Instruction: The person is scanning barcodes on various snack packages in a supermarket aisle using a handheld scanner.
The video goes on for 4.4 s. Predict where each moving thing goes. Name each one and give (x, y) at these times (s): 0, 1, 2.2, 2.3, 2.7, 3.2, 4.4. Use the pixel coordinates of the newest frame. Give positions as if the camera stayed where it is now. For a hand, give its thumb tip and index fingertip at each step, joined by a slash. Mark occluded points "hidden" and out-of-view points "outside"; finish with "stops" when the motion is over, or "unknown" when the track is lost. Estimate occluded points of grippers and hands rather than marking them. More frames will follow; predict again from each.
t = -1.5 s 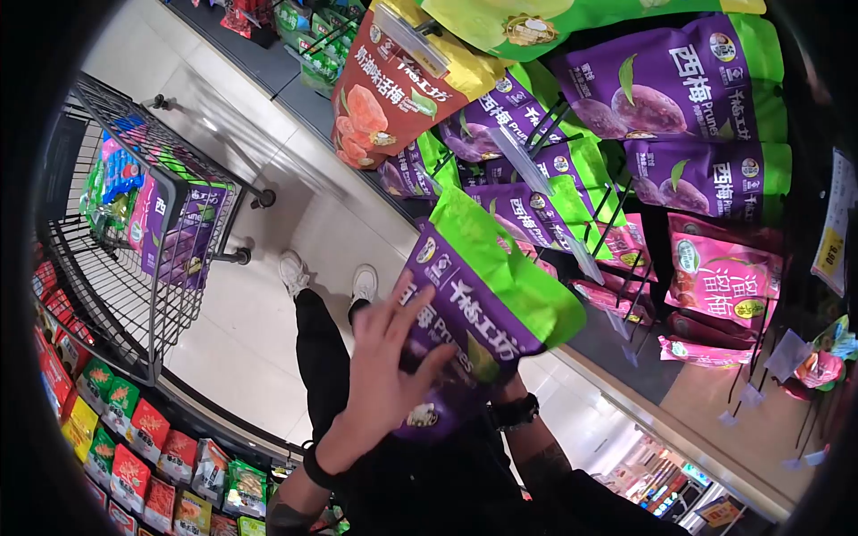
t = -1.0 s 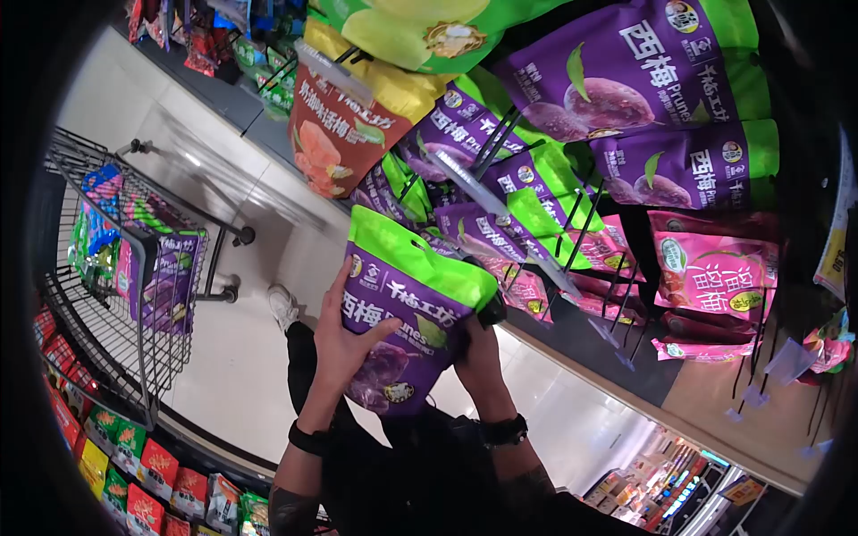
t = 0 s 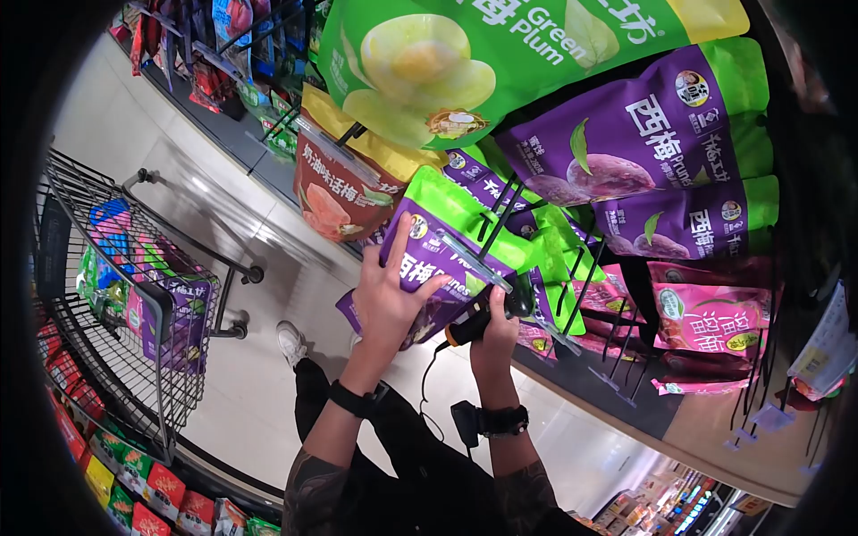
black handheld barcode scanner: (496, 306) (418, 412) (349, 430) (351, 430) (382, 430) (400, 441) (444, 405)
purple and green prunes bag: (436, 261) (435, 220) stops
purple and green prunes bag: (177, 319) (177, 319) (175, 323) (173, 330) (97, 395) (204, 506) (348, 408)
left hand: (447, 283)/(404, 218) (375, 342)/(357, 296) (164, 312)/(161, 301) (163, 317)/(156, 305) unknown
right hand: (500, 289)/(494, 281) (397, 426)/(400, 423) (333, 448)/(350, 444) (338, 450)/(354, 445) (368, 449)/(380, 445) (393, 458)/(395, 461) (409, 433)/(414, 422)

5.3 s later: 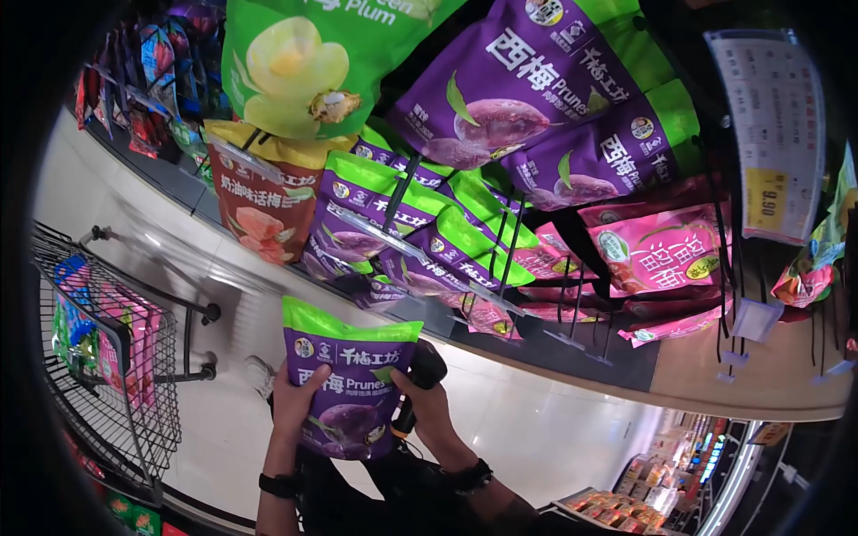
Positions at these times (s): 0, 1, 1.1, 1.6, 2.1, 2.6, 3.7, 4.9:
black handheld barcode scanner: (425, 367) (432, 305) (435, 299) (440, 294) (433, 292) (433, 290) (458, 343) (446, 279)
purple and green prunes bag: (347, 381) (361, 294) (360, 288) (357, 281) (354, 283) (358, 281) (387, 329) (367, 274)
left hand: (325, 369)/(313, 354) (342, 270)/(335, 271) (342, 265)/(335, 266) (334, 232)/(333, 244) (328, 227)/(324, 246) (335, 225)/(324, 242) (381, 292)/(378, 286) (348, 233)/(342, 229)
right hand: (396, 373)/(399, 375) (410, 294)/(415, 285) (413, 289)/(418, 281) (419, 282)/(423, 275) (410, 280)/(414, 275) (410, 279)/(417, 271) (437, 336)/(439, 332) (428, 266)/(426, 271)

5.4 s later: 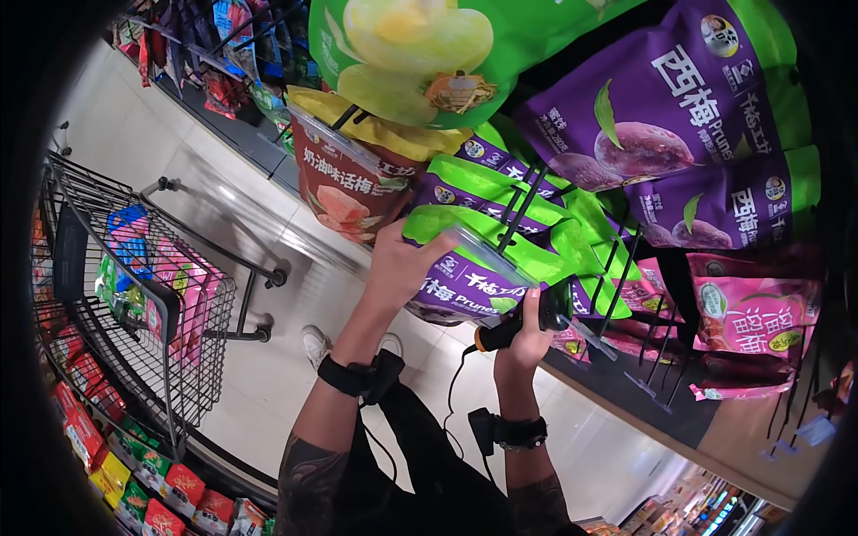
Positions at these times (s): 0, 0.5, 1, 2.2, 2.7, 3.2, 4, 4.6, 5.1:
black handheld barcode scanner: (547, 311) (546, 300) (501, 415) (539, 491) outside outside outside outside outside
purple and green prunes bag: (469, 271) (471, 266) (447, 232) (446, 248) stops
pink plum snack bag: (177, 303) (177, 303) (177, 303) (177, 303) (167, 303) (197, 296) (84, 375) outside outside
left hand: (458, 235)/(456, 224) (464, 212)/(458, 210) (479, 189)/(411, 176) (167, 437)/(153, 419) (160, 359)/(168, 358) (184, 339)/(191, 344) (86, 422)/(86, 401) outside outside
right hand: (540, 288)/(534, 286) (529, 285)/(533, 277) (484, 428)/(498, 420) (513, 513)/(519, 500) outside/(405, 532) outside outside outside outside

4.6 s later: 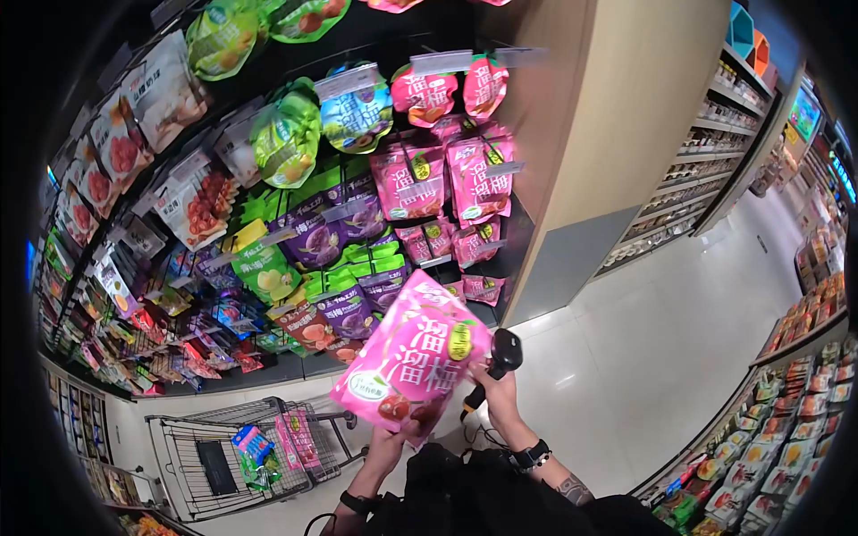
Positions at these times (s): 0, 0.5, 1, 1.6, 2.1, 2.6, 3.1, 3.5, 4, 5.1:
black handheld barcode scanner: (504, 354) (501, 335) (372, 373) (322, 371) (285, 436) (274, 437) (274, 432) (258, 416) (245, 366) (266, 345)
pink plum snack bag: (413, 356) (461, 336) (377, 328) (269, 362) (215, 375) (186, 395) (165, 403) (165, 403) (216, 346) (227, 343)
left hand: (417, 425)/(412, 406) (448, 408)/(413, 379) (427, 396)/(383, 376) (270, 396)/(280, 385) (193, 412)/(204, 400) (158, 439)/(168, 416) (138, 454)/(141, 425) (136, 455)/(141, 426) (194, 422)/(181, 383) (214, 400)/(215, 391)
right hand: (475, 366)/(484, 359) (475, 357)/(486, 346) (365, 408)/(373, 371) (315, 412)/(314, 396) (290, 474)/(287, 457) (279, 472)/(278, 461) (281, 464)/(275, 447) (262, 445)/(262, 424) (239, 398)/(238, 378) (248, 390)/(260, 346)

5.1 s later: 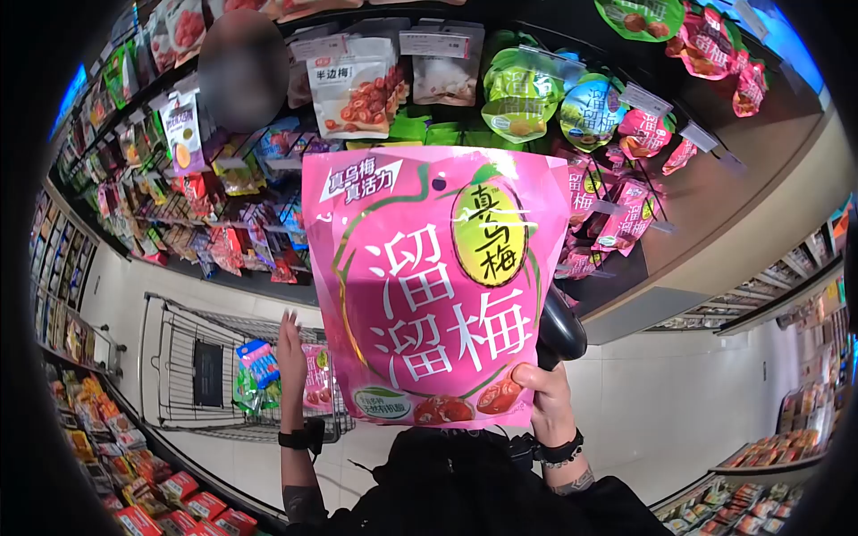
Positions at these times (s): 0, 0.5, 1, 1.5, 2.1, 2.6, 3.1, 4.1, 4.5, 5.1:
black handheld barcode scanner: (560, 326) (567, 316) (623, 295) (674, 267) (679, 268) (674, 270) (617, 302) (598, 362) stops
pink plum snack bag: (432, 288) (455, 268) (542, 256) (620, 235) (628, 242) (628, 247) (581, 300) (539, 280) (542, 279) (541, 272)
wire shopping cart: (239, 375) (240, 377) (259, 378) (288, 390) (328, 398) (338, 395) stops
left hand: (292, 327)/(287, 313) (344, 409)/(339, 403) (360, 405)/(350, 402) (401, 429)/(390, 422) (470, 428)/(455, 422) (507, 374)/(490, 371) (570, 300)/(563, 297) (532, 280)/(527, 278) (534, 282)/(529, 278) (534, 276)/(531, 271)
right hand: (515, 374)/(512, 315) (529, 350)/(520, 307) (599, 319)/(585, 290) (664, 280)/(644, 268) (673, 283)/(656, 272) (661, 282)/(651, 273) (610, 321)/(603, 308) (594, 374)/(596, 370) (594, 370)/(596, 366) (594, 365)/(597, 362)

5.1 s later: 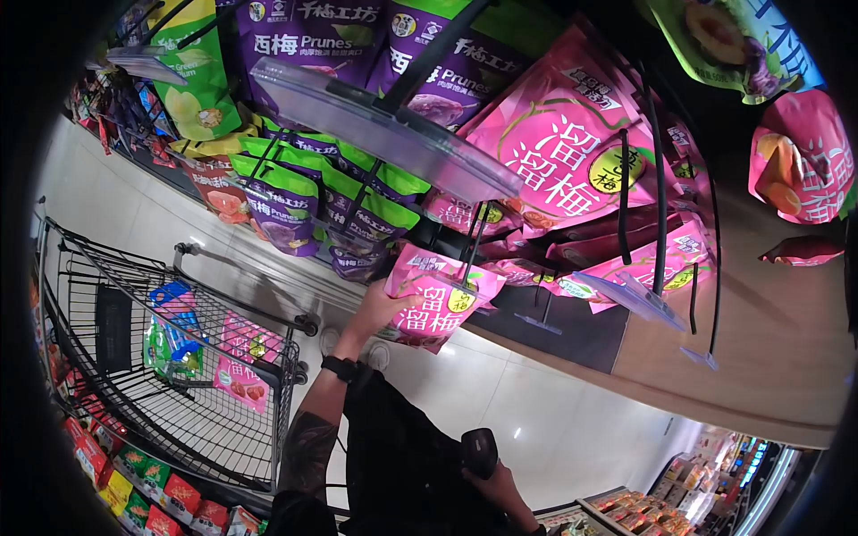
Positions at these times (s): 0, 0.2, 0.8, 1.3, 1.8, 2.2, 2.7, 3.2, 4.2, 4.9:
black handheld barcode scanner: (479, 453) (481, 452) (482, 450) (484, 450) (488, 455) (484, 457) (433, 445) (402, 450) (347, 460) (392, 508)
pink plum snack bag: (437, 297) (438, 294) (440, 290) (439, 278) (449, 227) (455, 211) stops
pink plum snack bag: (247, 363) (247, 363) (247, 363) (247, 363) (247, 363) (247, 363) (247, 363) (251, 358) (139, 458) (176, 453)
left hand: (421, 301)/(420, 285) (424, 296)/(422, 278) (426, 289)/(420, 277) (428, 275)/(421, 263) (451, 222)/(430, 220) (447, 238)/(413, 226) (211, 385)/(218, 380) (243, 362)/(209, 343) (114, 424)/(114, 417) (207, 441)/(209, 426)
right hand: (465, 472)/(475, 459) (467, 472)/(476, 461) (469, 471)/(477, 459) (472, 469)/(478, 458) (471, 474)/(482, 461) (470, 476)/(475, 467) (422, 466)/(431, 461) (390, 471)/(408, 456) (346, 495)/(343, 478) outside/(394, 529)

